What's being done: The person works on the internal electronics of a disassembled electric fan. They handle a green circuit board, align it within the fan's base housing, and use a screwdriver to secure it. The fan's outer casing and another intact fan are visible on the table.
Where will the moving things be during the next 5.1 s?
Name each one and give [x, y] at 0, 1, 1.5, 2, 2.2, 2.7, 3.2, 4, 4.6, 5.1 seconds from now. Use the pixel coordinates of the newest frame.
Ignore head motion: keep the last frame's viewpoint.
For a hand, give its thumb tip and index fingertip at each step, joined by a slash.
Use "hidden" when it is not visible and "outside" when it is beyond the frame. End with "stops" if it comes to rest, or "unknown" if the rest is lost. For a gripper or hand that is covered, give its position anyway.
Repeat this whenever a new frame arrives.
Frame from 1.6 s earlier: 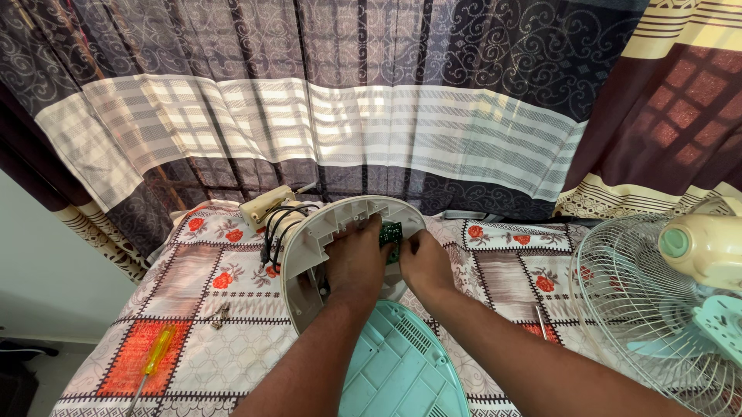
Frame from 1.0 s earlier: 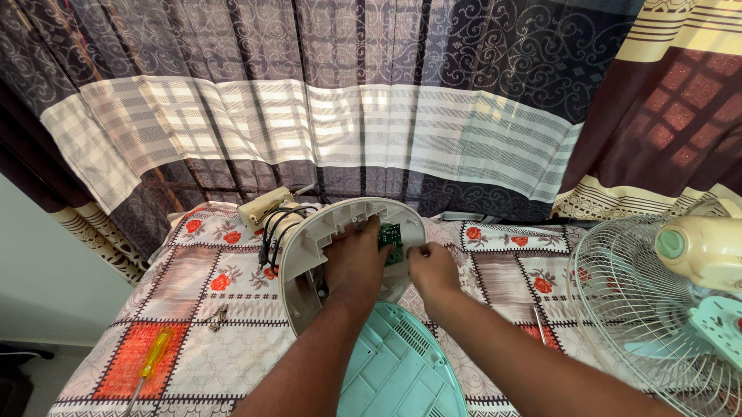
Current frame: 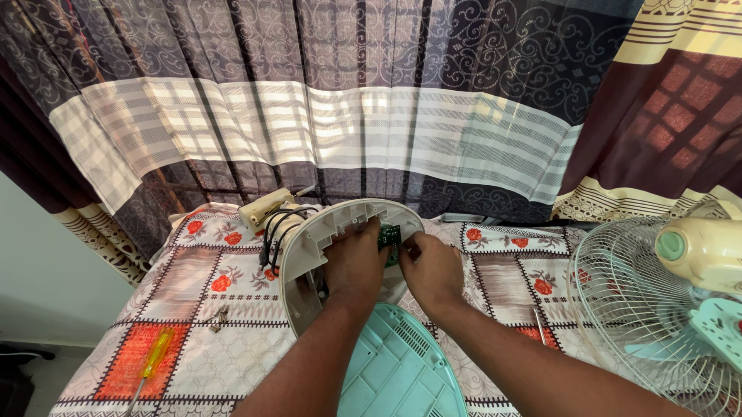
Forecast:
left hand: [389, 252]/[375, 224] [388, 250]/[375, 223] [391, 250]/[375, 223] [386, 250]/[372, 227] [384, 252]/[368, 229] [373, 253]/[368, 230] [371, 249]/[371, 231] stops
right hand: [401, 249]/[405, 250] [400, 240]/[407, 245] [400, 253]/[413, 245] [400, 246]/[402, 244] [400, 247]/[402, 244] [400, 246]/[404, 248] [399, 249]/[405, 246] [403, 246]/[405, 247] [404, 246]/[406, 244] [434, 277]/[442, 287]

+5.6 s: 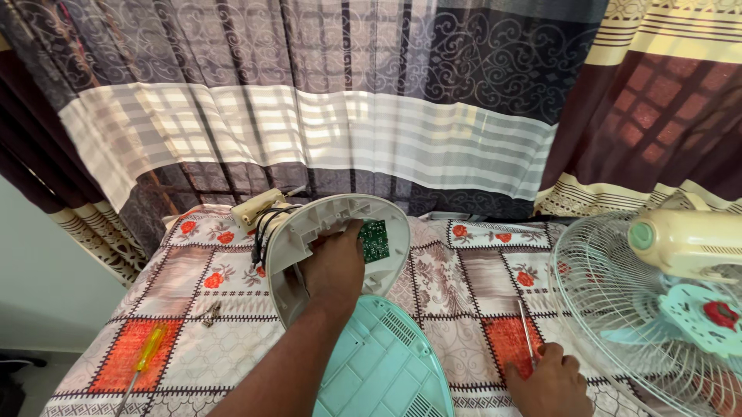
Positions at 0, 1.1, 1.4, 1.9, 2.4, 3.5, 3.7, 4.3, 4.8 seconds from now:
red-handled screwdriver: [531, 347] [428, 291] [442, 307] [504, 340] [508, 304] [501, 360] stops
left hand: [359, 245]/[356, 225] [361, 242]/[357, 225] [362, 243]/[359, 226] [365, 251]/[353, 227] [365, 258]/[350, 257] [357, 249]/[351, 247] stops
right hand: [510, 365]/[546, 353] [425, 300]/[423, 283] [439, 318]/[437, 300] [495, 348]/[501, 329] [502, 310]/[511, 304] [373, 231]/[373, 225] stops

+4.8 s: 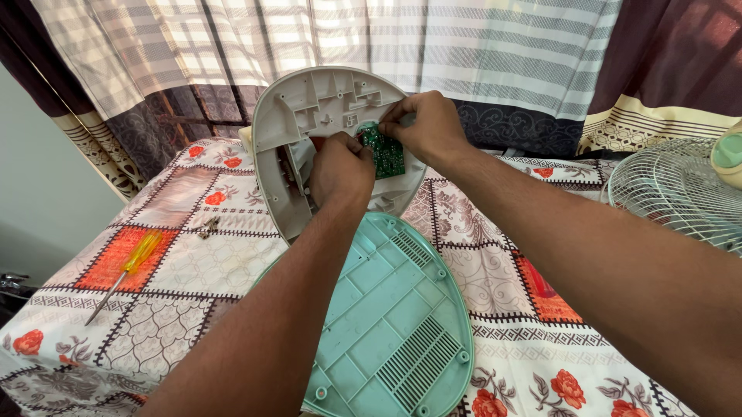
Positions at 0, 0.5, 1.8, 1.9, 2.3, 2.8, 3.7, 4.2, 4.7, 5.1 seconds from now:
right hand: [382, 132]/[387, 128] [384, 133]/[386, 130] [539, 271]/[536, 260] [529, 270]/[526, 257] [515, 257]/[514, 253] [397, 149]/[395, 144] [379, 142]/[390, 140] [376, 140]/[381, 140] [382, 143]/[385, 145] [391, 137]/[382, 154]

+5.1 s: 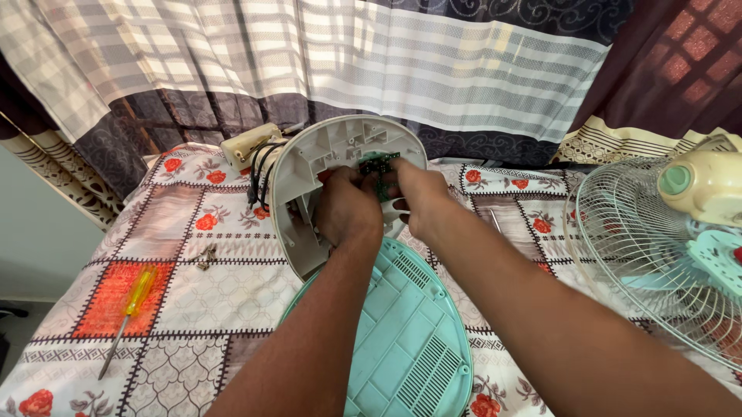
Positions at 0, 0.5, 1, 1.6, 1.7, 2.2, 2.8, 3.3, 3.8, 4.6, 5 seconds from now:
green circuit board: [379, 173] [372, 175] [370, 172] [371, 173] [370, 172] [369, 171] stops
left hand: [371, 180]/[361, 185] [372, 178]/[360, 185] [366, 178]/[359, 184] [369, 181]/[359, 185] [368, 183]/[360, 189] [372, 181]/[359, 188] [368, 179]/[358, 189] [368, 180]/[334, 180] [363, 179]/[349, 180] [365, 183]/[342, 180] [366, 182]/[342, 182]
right hand: [392, 161]/[383, 178] [379, 175]/[383, 171] [374, 168]/[381, 173] [381, 166]/[389, 170] [384, 164]/[387, 171] [372, 175]/[379, 172] [370, 167]/[378, 174] [366, 173]/[373, 161] [361, 168]/[374, 163] [365, 172]/[370, 167] [362, 172]/[368, 168]

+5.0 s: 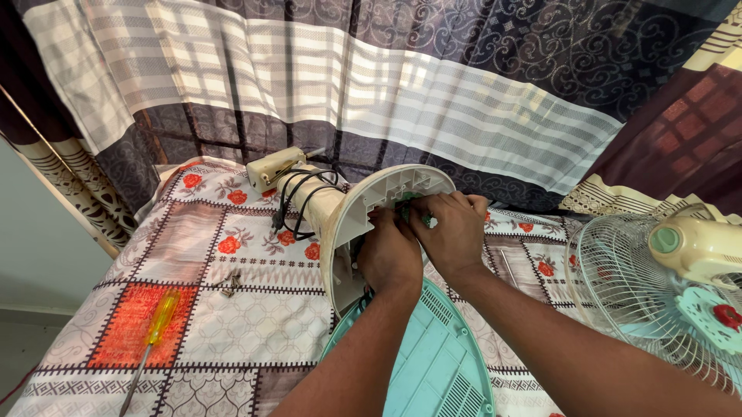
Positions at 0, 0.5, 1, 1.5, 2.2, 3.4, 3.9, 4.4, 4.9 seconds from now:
red-handled screwdriver: [510, 271] [510, 271] [510, 271] [510, 271] [510, 271] [510, 271] [510, 271] [546, 311] [537, 297]
left hand: [406, 221]/[379, 217] [402, 218]/[390, 220] [407, 219]/[380, 215] [407, 220]/[385, 218] [405, 219]/[393, 225] [408, 219]/[399, 223] [411, 225]/[400, 223] [459, 248]/[449, 238] [467, 299]/[460, 290]
right hand: [409, 212]/[414, 209] [412, 205]/[415, 205] [415, 215]/[418, 212] [415, 212]/[421, 214] [419, 213]/[418, 210] [416, 208]/[417, 208] [508, 333]/[504, 327] [533, 332]/[537, 319] [517, 312]/[520, 314]

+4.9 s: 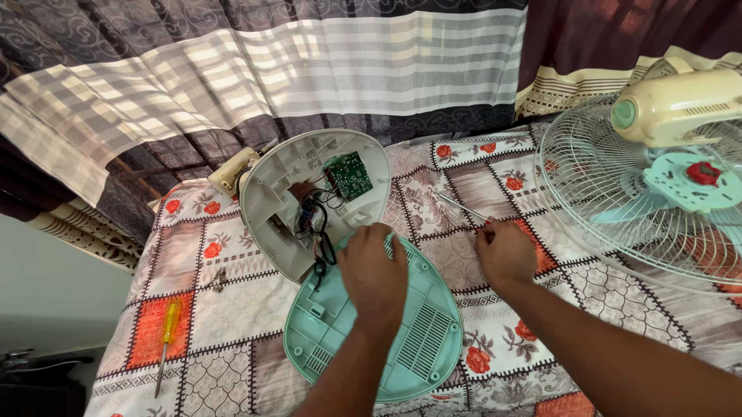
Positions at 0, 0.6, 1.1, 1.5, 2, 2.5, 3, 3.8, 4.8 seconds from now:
left hand: [395, 237]/[388, 231] [373, 236]/[364, 231] [390, 255]/[378, 240] [408, 271]/[389, 254] [436, 283]/[410, 262] [437, 290]/[409, 263] [410, 267]/[381, 246] [362, 246]/[346, 219] [354, 222]/[338, 213]
right hand: [479, 234]/[485, 235] [498, 272]/[505, 272] [503, 285]/[507, 278] [497, 284]/[500, 274] [503, 281]/[503, 271] [503, 287]/[501, 275] [509, 278]/[504, 269] [453, 265]/[452, 261] [388, 221]/[391, 218]

